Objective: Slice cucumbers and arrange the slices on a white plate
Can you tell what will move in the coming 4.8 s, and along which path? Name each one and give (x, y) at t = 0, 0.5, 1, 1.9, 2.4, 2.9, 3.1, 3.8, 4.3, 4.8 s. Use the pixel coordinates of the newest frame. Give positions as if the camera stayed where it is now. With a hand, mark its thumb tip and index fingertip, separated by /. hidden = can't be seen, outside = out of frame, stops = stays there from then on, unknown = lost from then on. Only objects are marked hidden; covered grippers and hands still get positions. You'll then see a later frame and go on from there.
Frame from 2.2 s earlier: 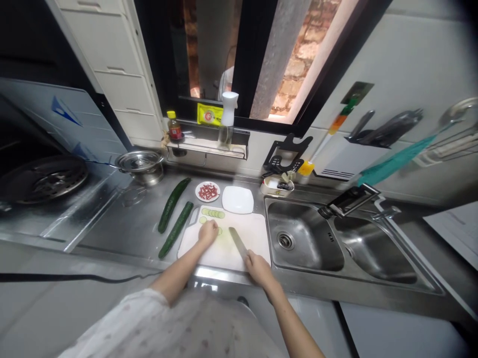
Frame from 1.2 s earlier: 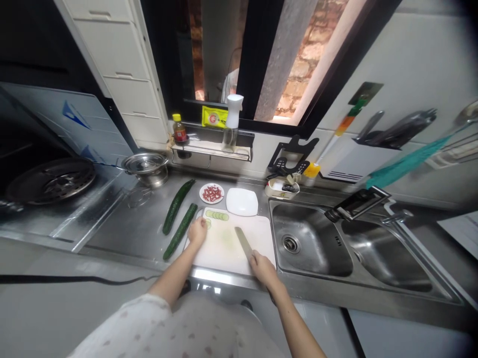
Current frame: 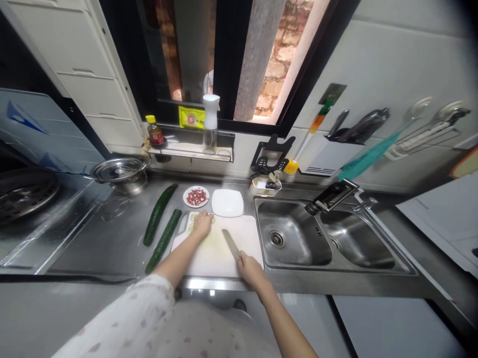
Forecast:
kitchen knife: (232, 246) (232, 247) (228, 248) (223, 251) (223, 250) (221, 246) (220, 245) (221, 244) (220, 246) (219, 242)
round cucumber slice: (212, 220) (209, 230) (210, 236) stops
left hand: (210, 219)/(212, 219) (206, 228)/(206, 225) (205, 235)/(204, 235) stops
right hand: (240, 257)/(239, 259) (240, 257)/(239, 258) (236, 259)/(236, 260) (233, 262)/(233, 261) (235, 260)/(232, 259) (230, 253)/(228, 253) (230, 252)/(228, 252) (230, 252)/(228, 252) (232, 253)/(228, 252) (230, 249)/(228, 250)

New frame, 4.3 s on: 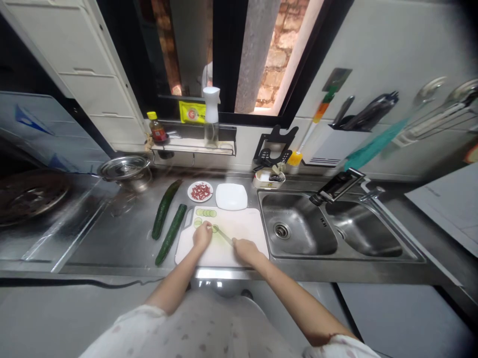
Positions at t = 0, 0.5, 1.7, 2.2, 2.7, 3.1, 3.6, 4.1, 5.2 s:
kitchen knife: (226, 238) (225, 234) (229, 237) (235, 240) (237, 235) stops
round cucumber slice: (215, 229) (214, 229) (215, 229) (216, 228) (216, 227) (206, 228) (198, 226) hidden hidden
left hand: (209, 229)/(211, 225) (209, 229)/(211, 225) (209, 229)/(211, 226) (211, 230)/(212, 225) (211, 226)/(212, 226) (205, 226)/(203, 228) (192, 227)/(194, 226) (200, 222)/(201, 218) (212, 220)/(211, 220)
right hand: (237, 244)/(234, 244) (236, 241)/(234, 241) (240, 244)/(238, 245) (245, 249)/(244, 251) (243, 245)/(243, 246) stops

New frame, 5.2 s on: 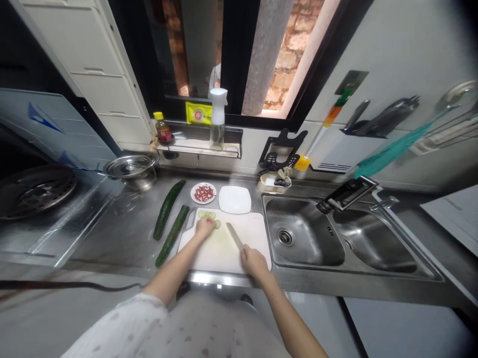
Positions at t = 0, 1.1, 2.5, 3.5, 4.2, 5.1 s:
kitchen knife: (236, 239) (230, 249) (229, 247) (229, 247) (230, 248) (227, 242)
round cucumber slice: (217, 224) (218, 234) stops
right hand: (244, 250)/(244, 252) (241, 261)/(241, 262) (240, 258)/(237, 257) (241, 259)/(238, 257) (243, 261)/(239, 258) (238, 250)/(236, 250)

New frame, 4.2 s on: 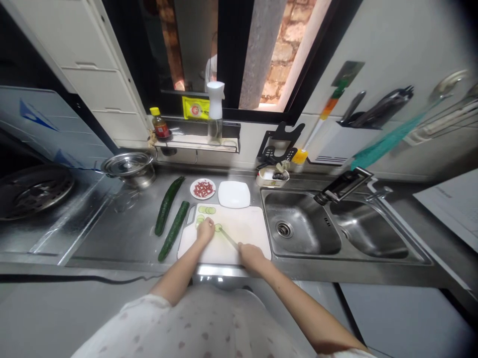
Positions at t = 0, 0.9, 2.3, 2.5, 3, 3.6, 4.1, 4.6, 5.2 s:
kitchen knife: (231, 241) (228, 235) (235, 234) (235, 231) stops
round cucumber slice: (218, 228) (219, 228) (219, 227) (219, 227) (220, 227) (209, 227) (200, 228) hidden hidden
left hand: (211, 225)/(213, 224) (212, 225)/(213, 224) (215, 228)/(216, 224) (215, 228)/(216, 225) (217, 226)/(216, 227) (207, 226)/(206, 227) (194, 228)/(196, 229) (200, 224)/(201, 222) (211, 211)/(211, 208)
right hand: (244, 252)/(240, 250) (239, 242)/(237, 242) (241, 245)/(241, 245) (242, 240)/(241, 240) stops

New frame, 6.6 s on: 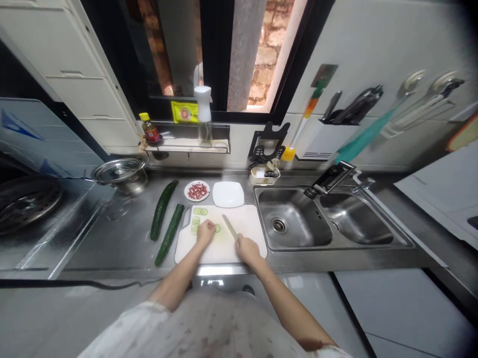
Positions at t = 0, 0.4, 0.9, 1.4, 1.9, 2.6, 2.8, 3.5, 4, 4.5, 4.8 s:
kitchen knife: (232, 231) (230, 236) (230, 242) (230, 241) (227, 239) stops
right hand: (239, 240)/(239, 240) (240, 247)/(240, 247) (241, 252)/(241, 253) (240, 254)/(238, 251) (238, 249)/(234, 247) stops

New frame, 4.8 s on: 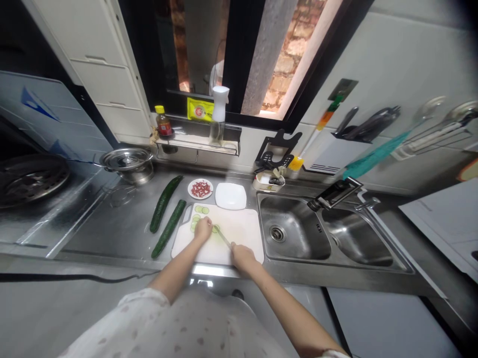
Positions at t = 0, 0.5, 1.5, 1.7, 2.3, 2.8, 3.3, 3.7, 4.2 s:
kitchen knife: (225, 240) (227, 242) (229, 244) (229, 243) (237, 229) stops
round cucumber slice: (215, 229) (216, 228) (216, 229) (216, 228) (217, 228) (217, 228) (216, 230) (198, 230) (194, 232)
left hand: (210, 225)/(210, 223) (211, 228)/(212, 224) (211, 229)/(213, 225) (211, 229)/(213, 225) (212, 229)/(214, 226) (212, 228)/(213, 226) (212, 230)/(213, 230) (194, 230)/(195, 228) (189, 231)/(191, 231)
right hand: (236, 252)/(233, 249) (238, 257)/(235, 253) (241, 258)/(238, 256) (239, 254)/(238, 255) (241, 241)/(241, 239) stops

